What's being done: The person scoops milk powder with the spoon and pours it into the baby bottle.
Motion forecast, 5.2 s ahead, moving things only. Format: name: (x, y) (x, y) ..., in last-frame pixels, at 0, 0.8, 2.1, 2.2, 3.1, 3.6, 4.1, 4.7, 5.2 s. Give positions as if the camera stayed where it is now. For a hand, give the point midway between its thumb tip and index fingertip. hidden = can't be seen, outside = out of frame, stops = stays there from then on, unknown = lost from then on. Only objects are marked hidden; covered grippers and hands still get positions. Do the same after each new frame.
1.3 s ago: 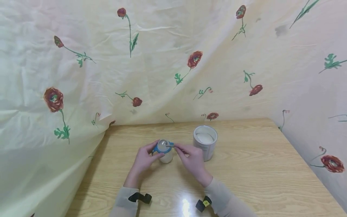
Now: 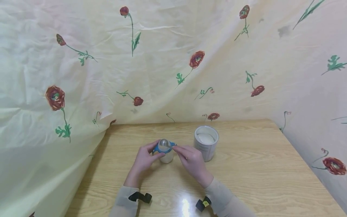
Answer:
small metal measuring spoon: (170, 145) (171, 145) (189, 134) (193, 133) (213, 137) (213, 137) (212, 136) (209, 137) (209, 141)
left hand: (169, 146) (169, 147) (176, 136) (180, 137) (205, 139) (206, 137) (207, 136) stops
right hand: (180, 150) (181, 149) (206, 134) (211, 133) (227, 137) (224, 140) (221, 140) (219, 140) (218, 142)

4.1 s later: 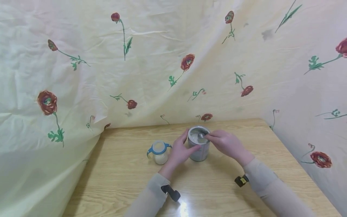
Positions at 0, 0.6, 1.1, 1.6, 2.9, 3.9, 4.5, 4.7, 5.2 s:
right hand: (214, 139) (212, 139) (210, 141) (208, 140) (223, 130) (224, 132) unknown

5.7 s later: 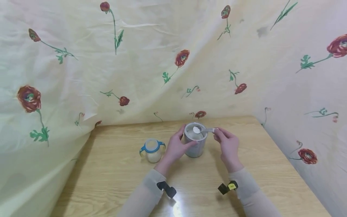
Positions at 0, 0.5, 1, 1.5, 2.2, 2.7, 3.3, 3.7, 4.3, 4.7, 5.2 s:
small metal measuring spoon: (204, 130) (202, 125) (194, 123) (179, 126) (162, 135) (159, 140) (157, 144) (157, 144) (157, 144) (157, 142) (165, 136)
left hand: (196, 132) (182, 131) (156, 136) (154, 144) (155, 146) (155, 145) (156, 146) (156, 146) (156, 146) (155, 146) (155, 139)
right hand: (221, 128) (219, 126) (212, 125) (197, 127) (180, 134) (174, 137) (167, 147) (166, 146) (168, 145) (170, 143) (181, 135)

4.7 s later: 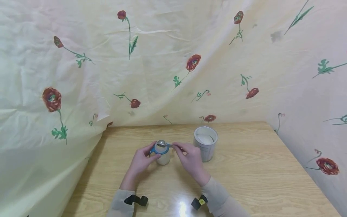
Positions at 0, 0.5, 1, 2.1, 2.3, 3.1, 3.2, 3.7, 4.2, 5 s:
small metal measuring spoon: (167, 145) (175, 139) (202, 131) (210, 133) (208, 134) (208, 139) (208, 139) (209, 138) (213, 137) (217, 134)
left hand: (164, 148) (164, 141) (173, 135) (208, 135) stops
right hand: (179, 145) (191, 139) (220, 131) (221, 136) (220, 138) (218, 143) (217, 143) (215, 139) (223, 132) (233, 133)

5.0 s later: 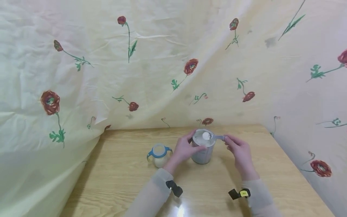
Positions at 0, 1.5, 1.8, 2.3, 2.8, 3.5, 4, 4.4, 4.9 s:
small metal measuring spoon: (214, 137) (212, 136) (212, 136) (212, 136) (209, 137) (209, 137) (209, 136) (202, 134) (184, 134)
left hand: (206, 137) (206, 136) (206, 136) (206, 136) (203, 137) (202, 138) (196, 135) (168, 134) (159, 147)
right hand: (230, 136) (230, 135) (229, 136) (228, 135) (225, 137) (226, 137) (226, 137) (220, 136) (202, 136)

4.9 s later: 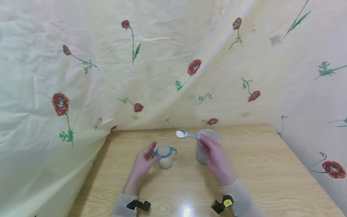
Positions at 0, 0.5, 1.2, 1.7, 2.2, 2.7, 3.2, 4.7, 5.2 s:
small metal measuring spoon: (188, 135) (172, 143) (171, 145) (171, 148) (170, 150) (170, 150) (170, 150) (170, 151) (172, 149)
left hand: (163, 148) (166, 152) (167, 152) stops
right hand: (207, 137) (189, 144) (187, 145) (186, 147) (181, 151) (180, 153) (180, 153) (182, 153) (185, 150)

